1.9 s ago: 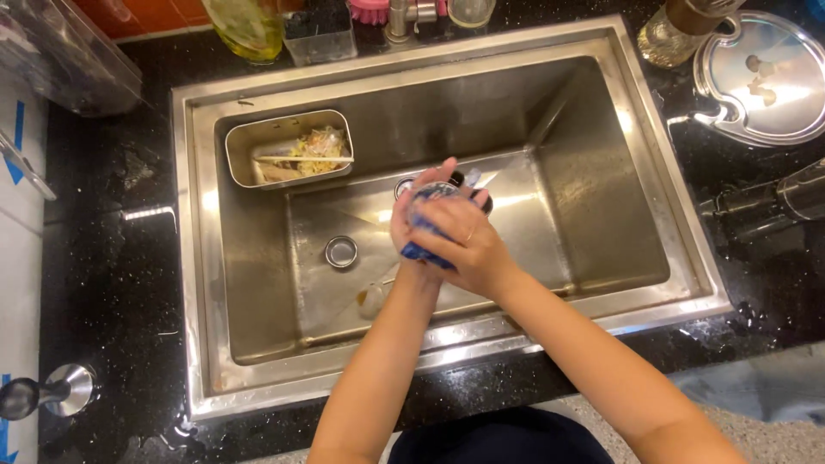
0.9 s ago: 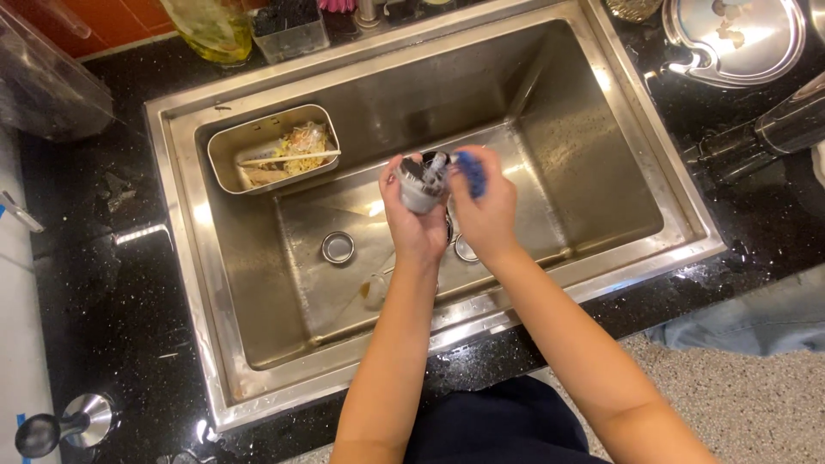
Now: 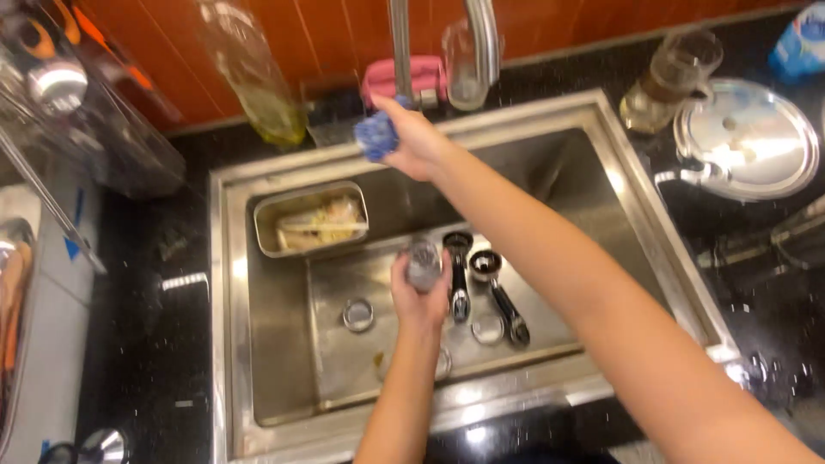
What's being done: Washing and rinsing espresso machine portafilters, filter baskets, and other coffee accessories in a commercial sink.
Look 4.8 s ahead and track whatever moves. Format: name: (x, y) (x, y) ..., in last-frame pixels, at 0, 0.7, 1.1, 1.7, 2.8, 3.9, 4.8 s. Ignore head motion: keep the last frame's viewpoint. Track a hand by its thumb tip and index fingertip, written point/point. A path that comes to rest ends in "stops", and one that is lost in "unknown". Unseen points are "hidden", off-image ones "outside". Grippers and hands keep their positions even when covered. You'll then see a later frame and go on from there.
round metal coffee distributor: (423, 264) (437, 279) (457, 241) (471, 227) (482, 216) (481, 235) (471, 213)
blue scrubbing sponge: (379, 133) (334, 96) stops
left hand: (404, 257)/(407, 251) (428, 272)/(423, 258) (453, 213)/(452, 214) (456, 207)/(465, 208) (494, 204)/(481, 188) (489, 217)/(470, 212) (427, 99)/(433, 105)
right hand: (378, 94)/(374, 117) (420, 115)/(426, 85) (444, 200)/(441, 201) (484, 204)/(468, 206) (492, 200)/(475, 214) (487, 205)/(463, 218) (474, 200)/(474, 198)

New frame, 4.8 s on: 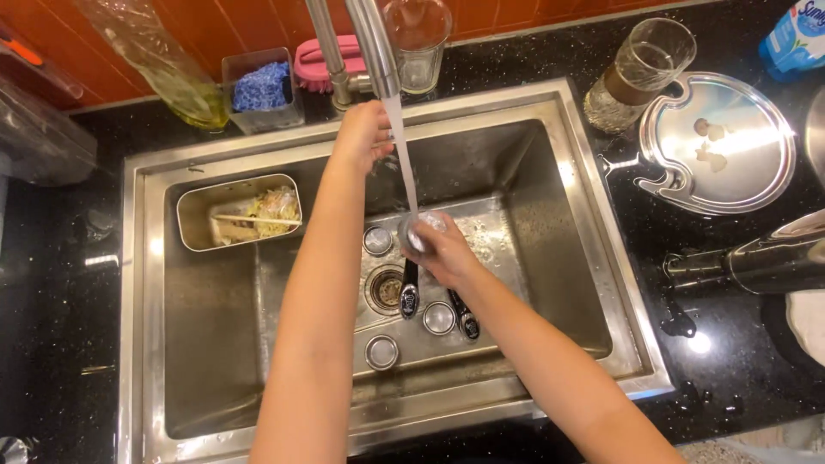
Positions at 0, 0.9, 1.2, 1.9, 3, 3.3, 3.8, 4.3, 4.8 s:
round metal coffee distributor: (421, 233) (405, 241) (331, 289) (285, 322) outside outside outside outside hidden
black-handled coffee tamper: (10, 452) (10, 452) (10, 452) (10, 452) (10, 452) (10, 452) (41, 448) (44, 450) (121, 405)
left hand: (379, 101)/(386, 107) (351, 202)/(385, 213) (304, 262)/(336, 252) (316, 336)/(269, 297) outside outside outside outside outside
right hand: (424, 220)/(427, 215) (385, 258)/(415, 228) (351, 324)/(338, 285) (342, 273)/(325, 300) (193, 252)/(192, 266) (110, 422)/(104, 377) (69, 456)/(75, 417) (82, 442)/(72, 431) (144, 387)/(143, 395)

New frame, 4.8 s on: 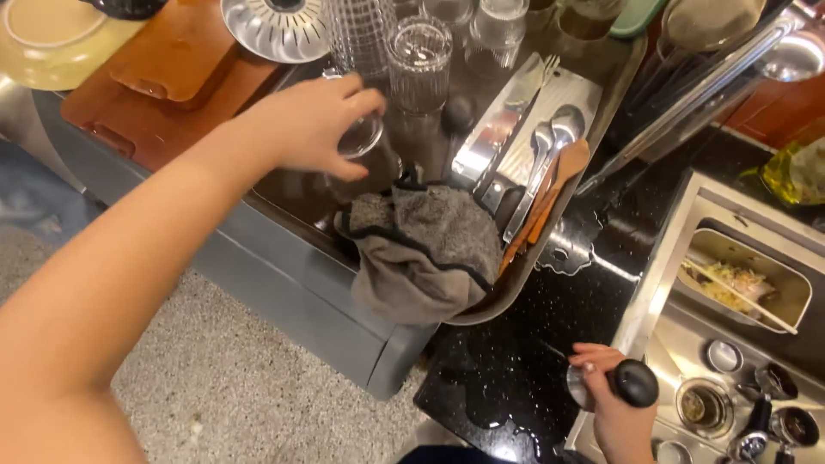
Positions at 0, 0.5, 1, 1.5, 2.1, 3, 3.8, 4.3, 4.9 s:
black-handled coffee tamper: (614, 384) (712, 436) outside outside outside outside outside outside outside
clear smooth drinking glass: (357, 138) (380, 112) hidden hidden hidden hidden hidden hidden (420, 84)
left hand: (358, 176)/(376, 110) (376, 147)/(411, 72) (685, 394)/(748, 371) outside outside outside outside outside outside
right hand: (585, 365)/(585, 372) (745, 407)/(717, 430) outside outside outside outside outside outside outside

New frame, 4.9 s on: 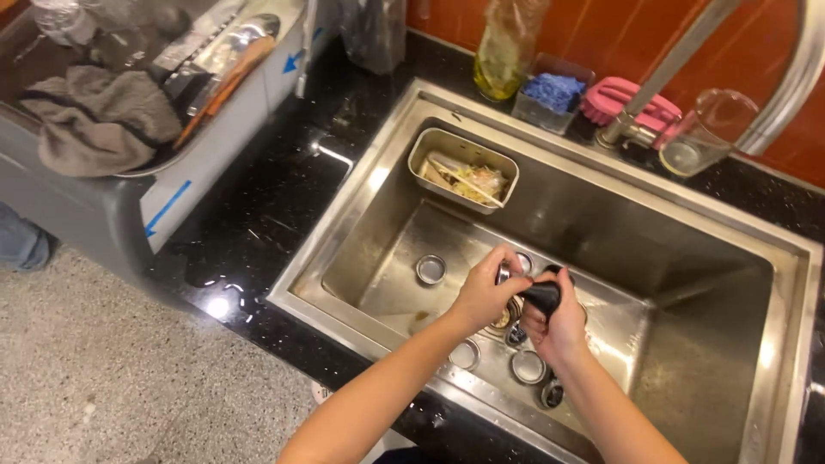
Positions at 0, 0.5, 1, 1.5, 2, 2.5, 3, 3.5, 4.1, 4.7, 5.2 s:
black-handled coffee tamper: (530, 293) (411, 249) (158, 145) (54, 61) (71, 70) (20, 80) hidden hidden hidden hidden hidden
translucent plastic cap with tether: (421, 324) (421, 324) (421, 324) (421, 324) (421, 324) (421, 324) (421, 324) (421, 324) (421, 324) (482, 283) (632, 182)
left hand: (527, 279)/(516, 271) (395, 239)/(391, 235) (156, 188)/(134, 156) (60, 255)/(65, 263) (92, 271)/(96, 277) (140, 251)/(143, 248) (378, 289)/(367, 293) (395, 326)/(390, 345) (376, 347)/(371, 360) (385, 320)/(379, 333) (500, 293)/(488, 301)
right hand: (566, 266)/(539, 285) (415, 259)/(416, 236) (150, 157)/(161, 124) (48, 64)/(58, 39) (71, 53)/(58, 34) (331, 163)/(329, 166) (569, 297)/(585, 301) (515, 329)/(522, 329) (490, 331)/(486, 323) (490, 274)/(487, 275) (656, 174)/(651, 173)

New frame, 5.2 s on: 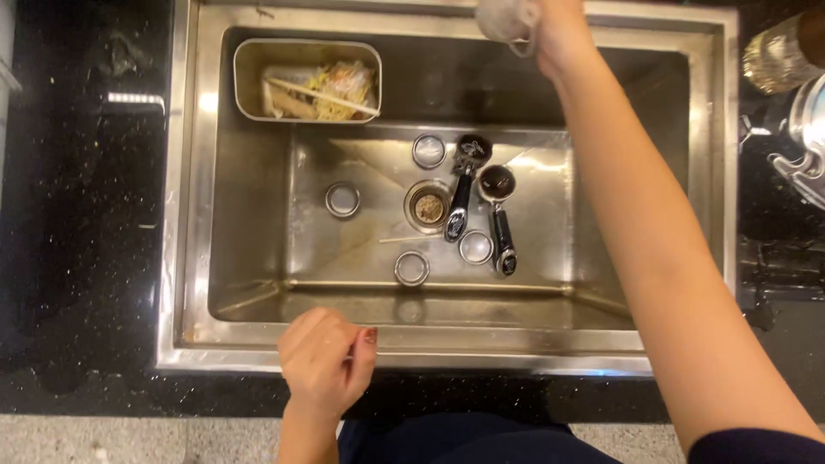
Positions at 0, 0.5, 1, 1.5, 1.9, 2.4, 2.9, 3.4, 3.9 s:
translucent plastic cap with tether: (504, 18) (482, 84) (506, 141) (520, 157) (515, 144) (522, 151) (523, 135) (520, 129) (515, 123)
left hand: (368, 320)/(358, 336) (407, 266)/(403, 281) (479, 118)/(512, 120) (494, 128)/(520, 118) (494, 129)/(493, 125) (508, 135)/(517, 134) (496, 133)/(513, 149) (504, 130)/(509, 158) (483, 122)/(501, 138)
right hand: outside (480, 91)/(496, 50) (520, 179)/(526, 166) (526, 183)/(535, 151) (526, 162)/(541, 122) (516, 178)/(541, 126) (514, 155)/(532, 133) (517, 136)/(513, 126) (517, 125)/(531, 115)

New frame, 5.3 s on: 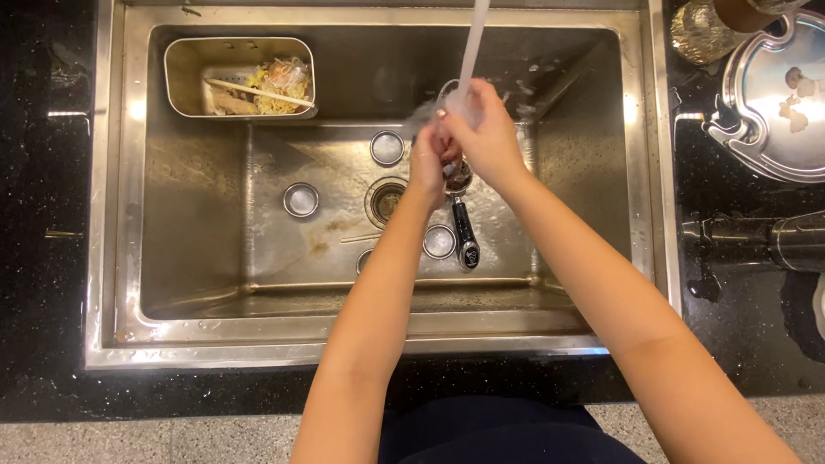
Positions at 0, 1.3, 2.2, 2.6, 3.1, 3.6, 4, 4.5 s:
translucent plastic cap with tether: (458, 110) (455, 141) (448, 141) (454, 133) (457, 118) (449, 129) (452, 126) (456, 143)
left hand: (436, 117)/(449, 144) (410, 111)/(418, 127) (414, 116)/(423, 131) (434, 115)/(444, 107) (431, 120)/(440, 116) (429, 122)/(440, 115) (428, 122)/(436, 125) (409, 110)/(406, 109)
right hand: (447, 113)/(461, 86) (474, 115)/(435, 132) (466, 116)/(434, 129) (473, 105)/(454, 106) (444, 142)/(445, 126) (431, 155)/(449, 136) (460, 120)/(457, 115) (475, 122)/(437, 131)

